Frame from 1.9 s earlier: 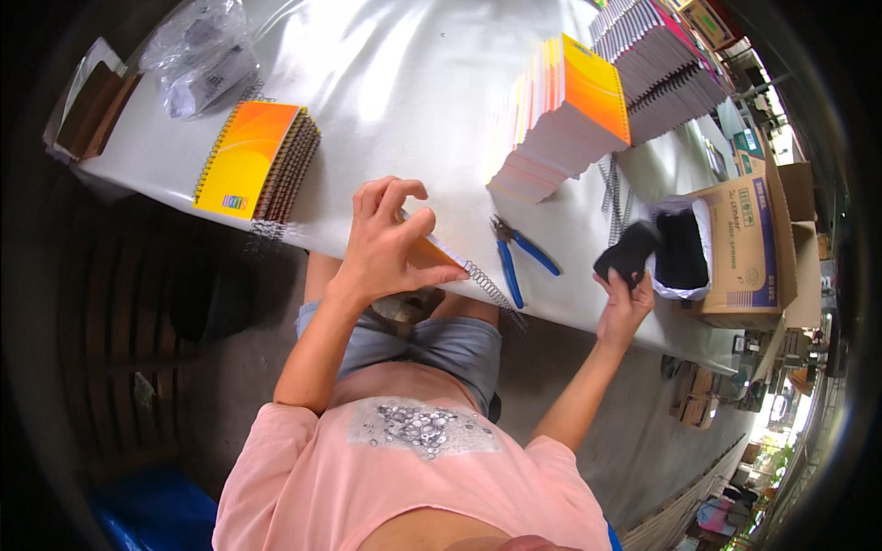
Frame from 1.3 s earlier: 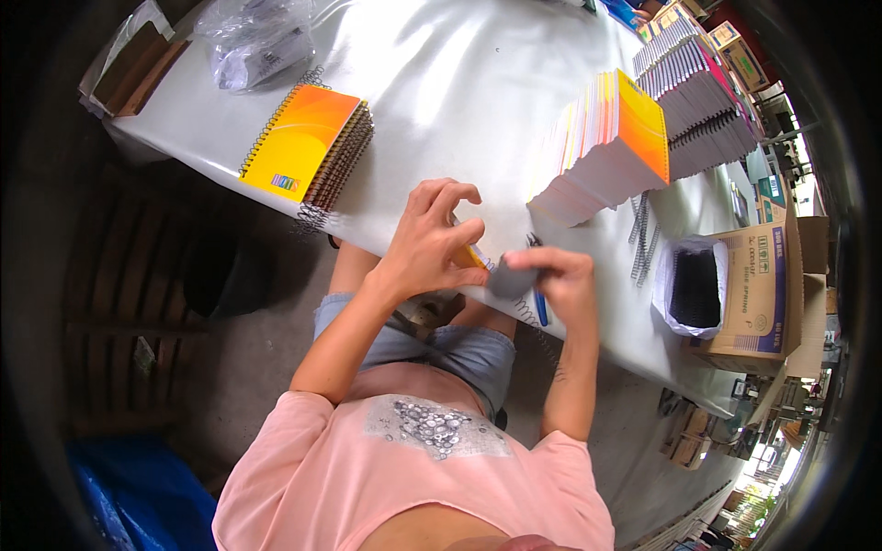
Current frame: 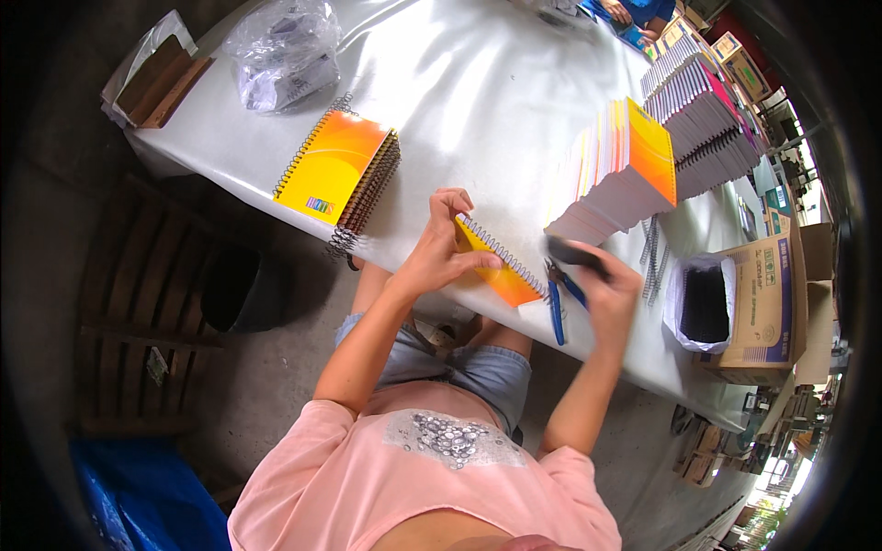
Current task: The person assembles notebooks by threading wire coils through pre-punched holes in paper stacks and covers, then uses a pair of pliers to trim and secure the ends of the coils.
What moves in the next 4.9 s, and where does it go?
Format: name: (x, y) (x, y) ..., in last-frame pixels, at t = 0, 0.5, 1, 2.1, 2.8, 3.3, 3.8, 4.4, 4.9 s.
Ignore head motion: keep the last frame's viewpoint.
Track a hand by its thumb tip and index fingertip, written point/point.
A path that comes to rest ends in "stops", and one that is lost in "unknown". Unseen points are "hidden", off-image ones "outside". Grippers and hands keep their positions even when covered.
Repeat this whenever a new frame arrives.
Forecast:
black rubber pad: (575, 256) (635, 317) stops
blue-handled pliers: (558, 289) (556, 285) (517, 294) (584, 305) stops
yellow-orange notebook: (499, 264) (504, 242) (496, 222) (423, 262) (337, 162) stops
yellow-orange notebook: (652, 150) (652, 150) (652, 150) (652, 150) (652, 150) (652, 150) (691, 166) (514, 271) (520, 261)
wire spiral coil: (506, 258) (518, 226) (506, 219) (450, 228) (370, 187) (363, 173) stops
wire spiral coil: hidden hidden hidden hidden hidden hidden hidden (657, 240) (707, 239)
left hand: (501, 266)/(464, 212) (482, 232)/(469, 217) (477, 248)/(468, 237) (380, 247)/(345, 191) (287, 186)/(296, 165) (201, 241)/(200, 210) (498, 295)/(466, 248) (548, 306)/(533, 264) (553, 293)/(537, 264)
right hand: (585, 275)/(578, 249) (557, 308)/(583, 278) (504, 317)/(522, 277) (475, 263)/(574, 188) (365, 138)/(379, 116) (604, 146)/(665, 128) (692, 213)/(701, 202) (656, 235)/(662, 228) (697, 236)/(699, 219)

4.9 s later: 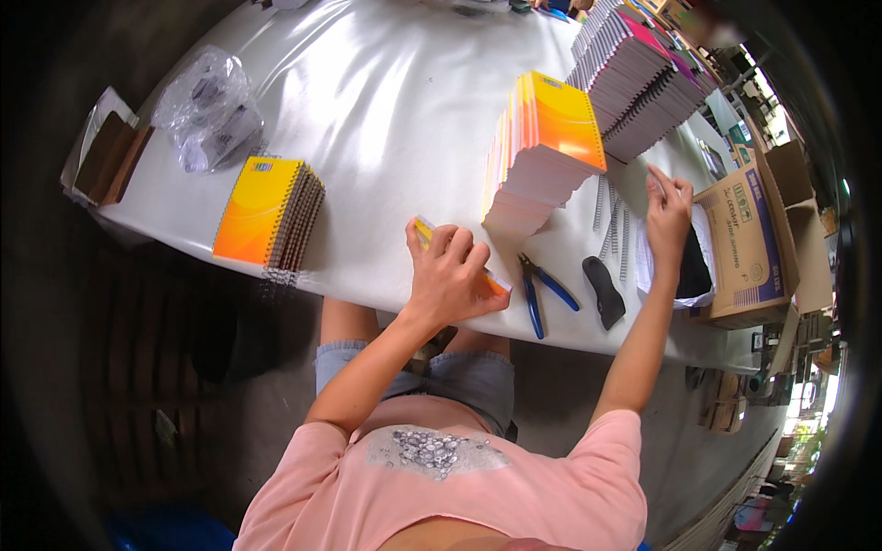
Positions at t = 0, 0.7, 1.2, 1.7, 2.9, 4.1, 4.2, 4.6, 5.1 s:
black rubber pad: (604, 292) (604, 292) (604, 292) (604, 292) (592, 290) (462, 263) (495, 246) (459, 236) (612, 266)
yellow-orange notebook: (464, 262) (459, 262) (459, 261) (458, 262) (447, 284) (450, 280) (456, 280) (457, 274) (433, 250)
wire spiral coil: (663, 190) (531, 289) (532, 285) (527, 294) (508, 336) (494, 306) (478, 288) (470, 276) (453, 237)
left hand: (503, 286)/(477, 261) (499, 283)/(478, 256) (498, 284)/(477, 260) (503, 286)/(473, 261) (478, 313)/(444, 272) (466, 278)/(425, 224) (464, 270)/(425, 224) (473, 293)/(423, 224) (430, 252)/(399, 225)
right hand: (652, 191)/(649, 172) (520, 293)/(516, 274) (518, 291)/(515, 271) (522, 296)/(514, 278) (569, 297)/(578, 273) (490, 268)/(473, 252) (495, 262)/(480, 239) (485, 252)/(466, 234) (601, 303)/(619, 269)

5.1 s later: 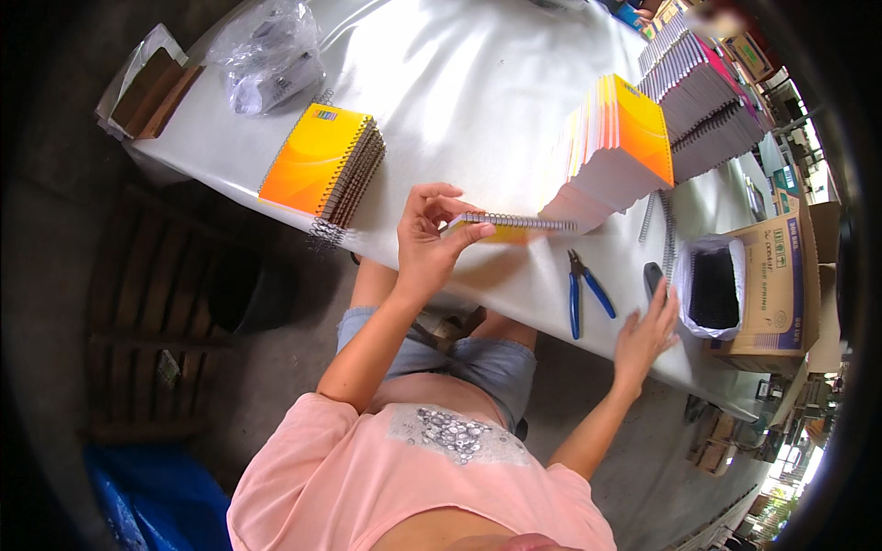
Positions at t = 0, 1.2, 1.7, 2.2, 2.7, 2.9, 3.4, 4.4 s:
black rubber pad: (653, 281) (660, 300) stops
blue-handled pliers: (582, 285) (479, 294) (580, 296) stops
yellow-orange notebook: (493, 230) (482, 203) (458, 225) (310, 154) stops
yellow-orange notebook: (642, 129) (642, 129) (642, 129) (642, 129) (642, 129) (642, 129) (667, 136) (513, 241)
wire spiral coil: (517, 220) (498, 205) (467, 189) (277, 138) (281, 149) stops
left hand: (489, 232)/(462, 198) (461, 239)/(391, 188) (369, 218)/(316, 183) (258, 191)/(240, 180) (233, 197)/(250, 169) (188, 241)/(187, 207) (544, 240)/(548, 192) (553, 276)/(527, 241)
right hand: (634, 315)/(658, 286) (500, 296)/(477, 276) (537, 272)/(560, 237) (344, 116)/(348, 94) (370, 115)/(382, 82) (640, 135)/(684, 127) (667, 169)/(663, 164) (636, 238)/(647, 209)

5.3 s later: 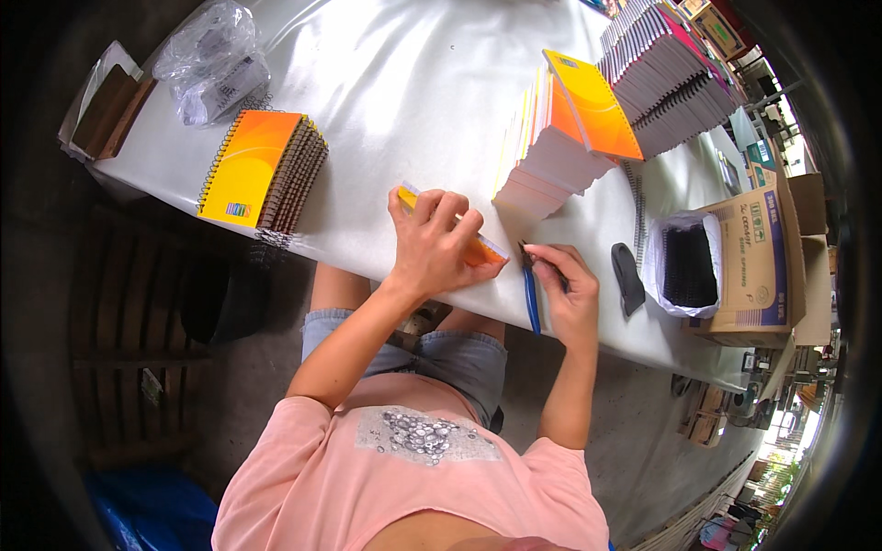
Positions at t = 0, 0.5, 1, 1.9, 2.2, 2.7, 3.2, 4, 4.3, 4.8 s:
black rubber pad: (627, 278) (627, 278) (627, 278) (558, 314) (500, 273) (490, 230) (467, 212) (616, 279) stops
blue-handled pliers: (531, 280) (531, 280) (531, 280) (531, 280) (531, 280) (531, 280) (531, 280) (531, 280) (510, 271) (392, 271)
yellow-orange notebook: (458, 231) (460, 232) (461, 240) (447, 256) (455, 259) (458, 260) (457, 254) (440, 213) (416, 215) (388, 183)
wire spiral coil: (532, 260) (517, 266) (514, 272) (502, 309) (517, 325) (483, 275) (471, 262) (447, 193) (426, 204) (404, 181)
left hand: (498, 256)/(471, 230) (501, 253)/(476, 225) (493, 275)/(482, 231) (477, 294)/(449, 251) (478, 292)/(446, 249) (470, 264)/(433, 204) (470, 277)/(423, 199) (403, 210)/(398, 185) (394, 223)/(377, 189) (374, 231)/(365, 203)
right hand: (540, 262)/(534, 247) (523, 267)/(513, 253) (519, 283)/(519, 257) (512, 282)/(505, 266) (520, 275)/(500, 260) (505, 251)/(487, 233) (476, 227)/(459, 206) (548, 285)/(572, 254) (505, 284)/(516, 249) (400, 286)/(402, 240)

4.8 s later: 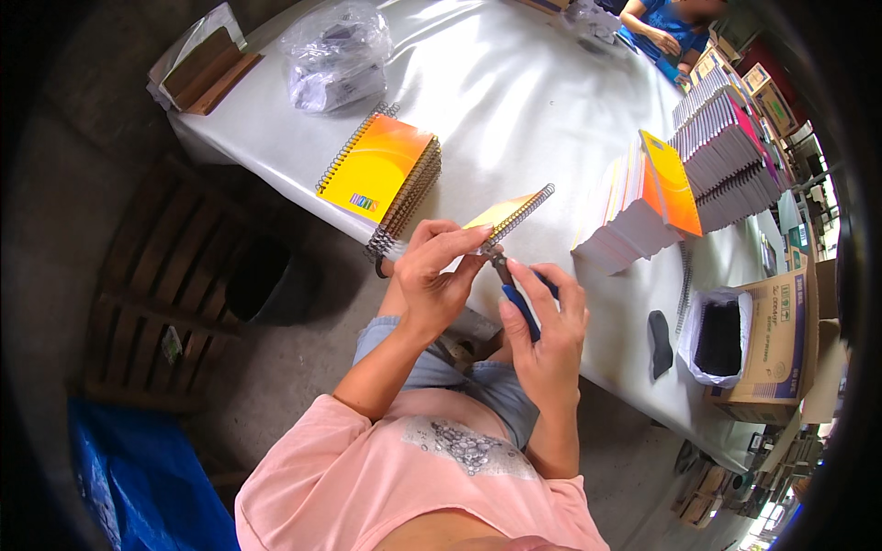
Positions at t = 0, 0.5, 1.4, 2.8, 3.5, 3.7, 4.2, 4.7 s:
blue-handled pliers: (517, 289) (556, 300) (611, 325) stops
yellow-orange notebook: (499, 216) (510, 240) (414, 137) (379, 162) stops
yellow-orange notebook: (671, 183) (671, 183) (671, 183) (698, 191) (539, 293) (529, 289) (531, 287) (535, 281)
wire spiral coil: (517, 218) (521, 218) hidden (408, 176) stops
wire spiral coil: hidden hidden hidden hidden hidden (685, 264) (614, 325) (593, 323)
left hand: (480, 254)/(487, 228) (473, 236)/(453, 200) (296, 188)/(314, 156) (499, 323)/(497, 266) (571, 324)/(553, 295) (568, 315)/(551, 296) (565, 311)/(548, 294) (565, 307)/(553, 291)
right hand: (503, 306)/(514, 267) (550, 315)/(554, 287) (359, 118)/(328, 82) (705, 212)/(710, 219) (687, 272)/(699, 264) (686, 263)/(691, 248) (620, 326)/(621, 300) (584, 322)/(588, 306)

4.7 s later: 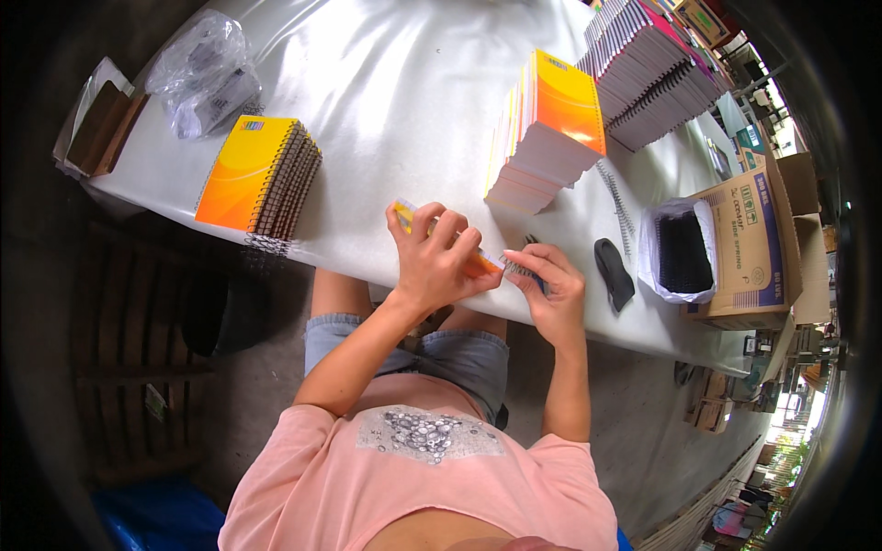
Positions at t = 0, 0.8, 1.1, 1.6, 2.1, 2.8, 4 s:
black rubber pad: (613, 274) (613, 274) (613, 266) (541, 304) (542, 304) (527, 253) (607, 270)
yellow-orange notebook: (451, 241) (453, 244) (458, 252) (460, 257) (462, 276) (474, 251) (399, 210)
wire spiral coil: (524, 271) (520, 295) (521, 303) (508, 296) (522, 312) (510, 269) (424, 196)
left hand: (489, 261)/(468, 249) (485, 276)/(462, 244) (490, 281)/(457, 247) (489, 286)/(454, 247) (479, 294)/(447, 260) (493, 268)/(449, 197) (399, 222)/(332, 173)
right hand: (514, 273)/(513, 255) (547, 269)/(548, 245) (617, 288)/(624, 262) (523, 276)/(510, 259) (537, 277)/(526, 269) (518, 247)/(509, 229) (530, 272)/(546, 242)

